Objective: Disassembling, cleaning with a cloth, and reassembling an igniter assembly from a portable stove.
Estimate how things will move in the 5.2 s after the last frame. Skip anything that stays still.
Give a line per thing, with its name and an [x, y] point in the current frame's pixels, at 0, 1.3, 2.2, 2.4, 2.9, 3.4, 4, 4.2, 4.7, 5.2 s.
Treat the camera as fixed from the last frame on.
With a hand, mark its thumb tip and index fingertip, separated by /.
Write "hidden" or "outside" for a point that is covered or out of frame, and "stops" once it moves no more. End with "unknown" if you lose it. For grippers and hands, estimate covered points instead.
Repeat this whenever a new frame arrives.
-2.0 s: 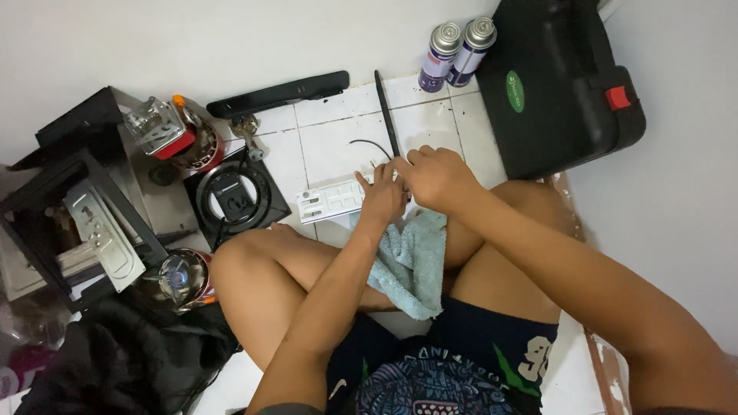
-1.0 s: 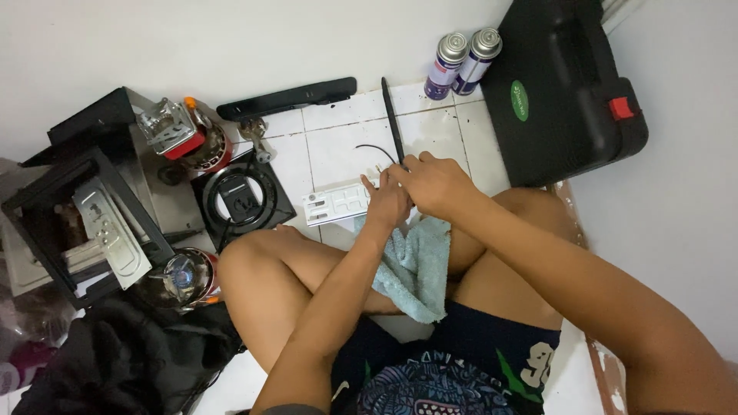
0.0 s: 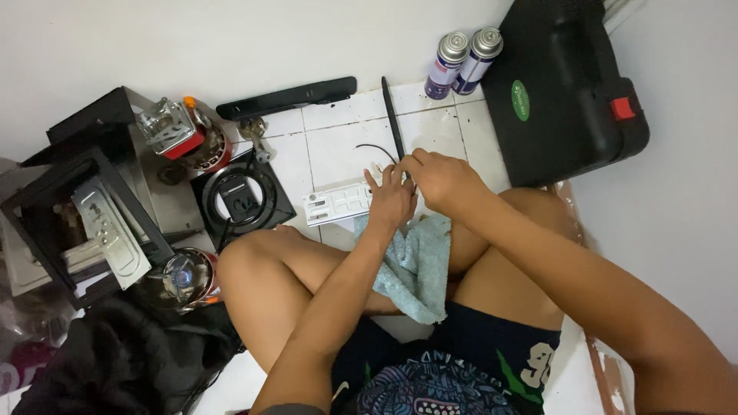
red-handled screwdriver: [406, 178] [408, 182] [421, 179] [422, 181] [423, 176] [422, 176] [480, 180] [468, 202] [462, 204] [458, 205]
left hand: [414, 196]/[407, 186] [411, 197]/[411, 181] [411, 197]/[409, 192] [411, 197]/[408, 192] [410, 198]/[408, 187] [409, 197]/[408, 184] [403, 178]/[401, 173] [382, 166]/[380, 162] [255, 179]/[250, 169] [250, 194]/[250, 188]
right hand: [422, 174]/[410, 169] [403, 193]/[401, 172] [427, 177]/[417, 165] [418, 174]/[416, 171] [414, 180]/[418, 162] [413, 179]/[414, 170] [513, 159]/[509, 161] [511, 167]/[500, 173] [501, 172]/[491, 173] [494, 175]/[486, 173]

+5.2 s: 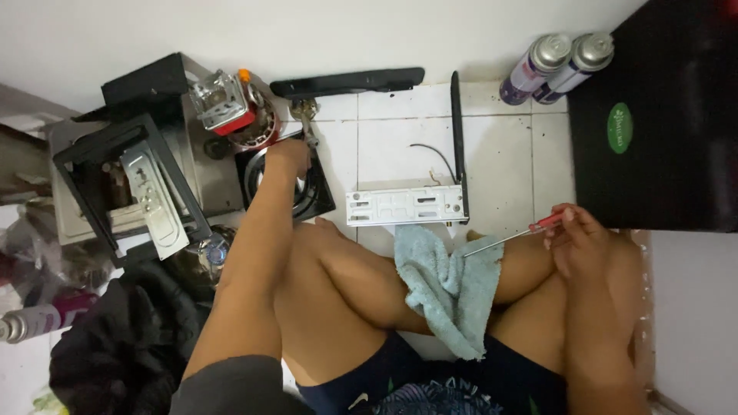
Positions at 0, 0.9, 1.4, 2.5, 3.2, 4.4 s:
red-handled screwdriver: [517, 235] [514, 233] [534, 217] [539, 212] [506, 184] [505, 180]
left hand: [298, 177]/[298, 169] [298, 168]/[297, 166] [312, 150]/[314, 147] [463, 225]/[463, 173] [465, 225]/[470, 178] [466, 222]/[470, 174]
right hand: [568, 213]/[558, 208] [565, 210]/[556, 207] [590, 199]/[572, 199] [615, 210]/[583, 204] [531, 167]/[517, 170] [518, 166]/[507, 171]

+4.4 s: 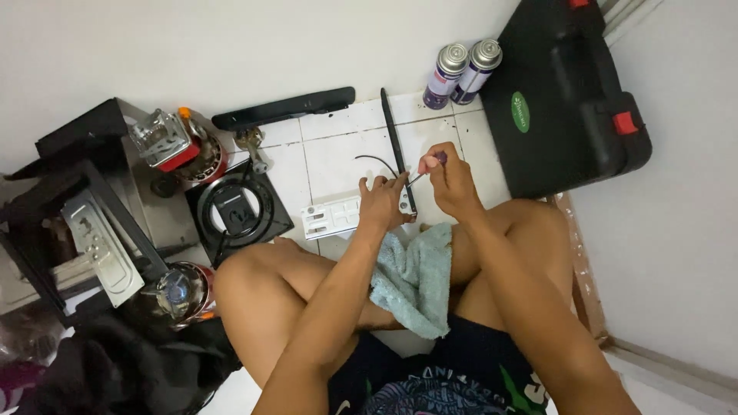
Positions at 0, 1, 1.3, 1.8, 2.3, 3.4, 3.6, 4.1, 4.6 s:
red-handled screwdriver: [427, 168] [414, 169] [404, 178] hidden hidden hidden hidden hidden hidden
left hand: [410, 217]/[405, 174] [408, 220]/[398, 176] [408, 223]/[399, 177] [409, 220]/[406, 184] [402, 223]/[400, 171] [403, 224]/[401, 176] [404, 223]/[403, 174] [403, 200]/[406, 180] [400, 196]/[405, 184]
right hand: [433, 153]/[427, 160] [417, 169]/[417, 169] [420, 162]/[427, 176] [417, 158]/[422, 173] [418, 159]/[421, 168] [398, 161]/[424, 157] [417, 164]/[417, 153] [414, 172]/[409, 164] [407, 165]/[412, 166]

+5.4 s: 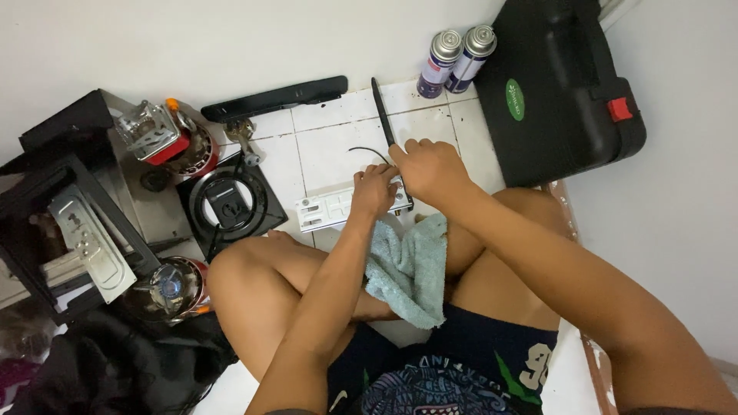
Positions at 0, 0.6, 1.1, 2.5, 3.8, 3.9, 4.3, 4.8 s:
left hand: [395, 185]/[400, 175] [409, 209]/[405, 168] [409, 211]/[406, 168] [418, 202]/[400, 168] stops
right hand: [404, 159]/[405, 159] [416, 161]/[403, 163] [413, 157]/[400, 151] [397, 151]/[405, 155] [418, 149]/[399, 138] [409, 146]/[398, 136] [416, 143]/[408, 129] [410, 146]/[413, 138]

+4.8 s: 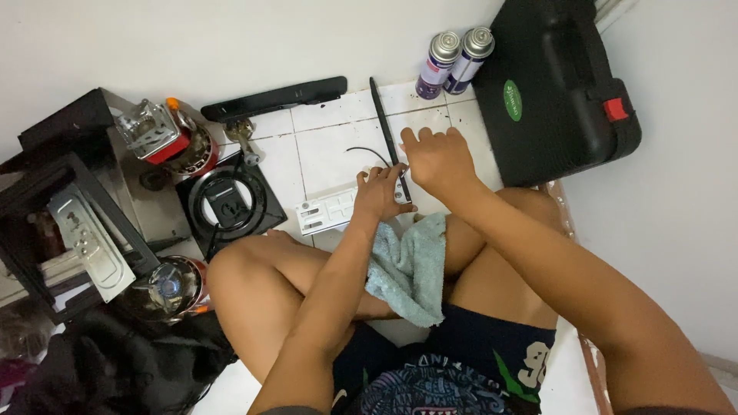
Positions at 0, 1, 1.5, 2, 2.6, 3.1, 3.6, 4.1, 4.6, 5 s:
red-handled screwdriver: [407, 169] [415, 161] [441, 144] [429, 179] [413, 203] [464, 244] [465, 236] [465, 230] [457, 222] [456, 219]
left hand: [413, 207]/[403, 168] [398, 185]/[400, 178] [400, 178]/[397, 175] [402, 174]/[393, 172] [400, 177]/[396, 175] [398, 173]/[390, 175] [336, 147]/[340, 150] [233, 194]/[236, 183] [245, 196]/[236, 192] [241, 200]/[233, 194]
right hand: [409, 147]/[412, 139] [413, 166]/[399, 155] [463, 111]/[461, 117] [425, 192]/[425, 187] [402, 215]/[408, 205] [395, 208]/[409, 199] [416, 197]/[423, 192] [464, 179]/[459, 179] stops

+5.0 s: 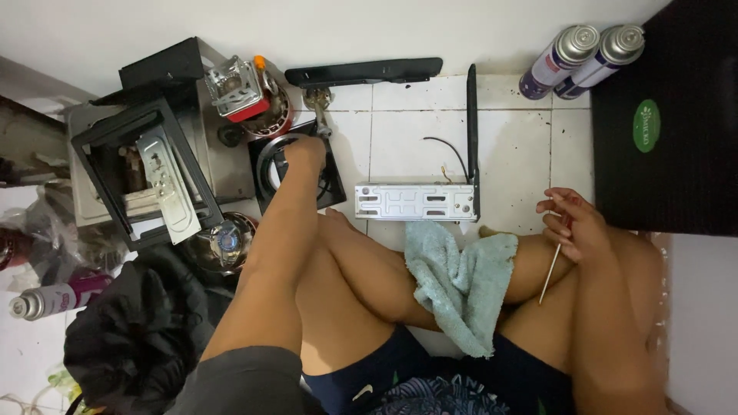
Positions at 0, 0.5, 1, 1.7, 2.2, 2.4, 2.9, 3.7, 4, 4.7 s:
red-handled screwdriver: [556, 256] [562, 245] [580, 212] [544, 193] [544, 193] [544, 193] [544, 193] [544, 193] hidden hidden
silver metal bracket: [415, 202] [415, 202] [415, 202] [412, 205] [414, 208] [414, 210] [416, 212] [417, 199] [415, 180] [402, 172]
long black panel with igniter wire: [473, 141] [473, 141] [473, 141] [470, 144] [472, 144] [475, 145] [480, 143] [513, 132] [548, 117] [547, 123]
left hand: [315, 164]/[309, 157] [322, 156]/[312, 155] [366, 157]/[362, 147] [425, 207]/[425, 181] [430, 230]/[434, 184] [432, 230]/[431, 186] [433, 230]/[438, 185] [425, 220]/[435, 177] [423, 201]/[436, 158] [415, 179]/[423, 147]
right hand: [558, 198]/[551, 192] [588, 181]/[564, 186] [571, 177]/[569, 188] [470, 179]/[484, 181] [480, 176]/[477, 192] [484, 180]/[481, 192] [493, 182]/[489, 186] [519, 181]/[515, 178] [545, 179]/[537, 173] [532, 179]/[523, 171]

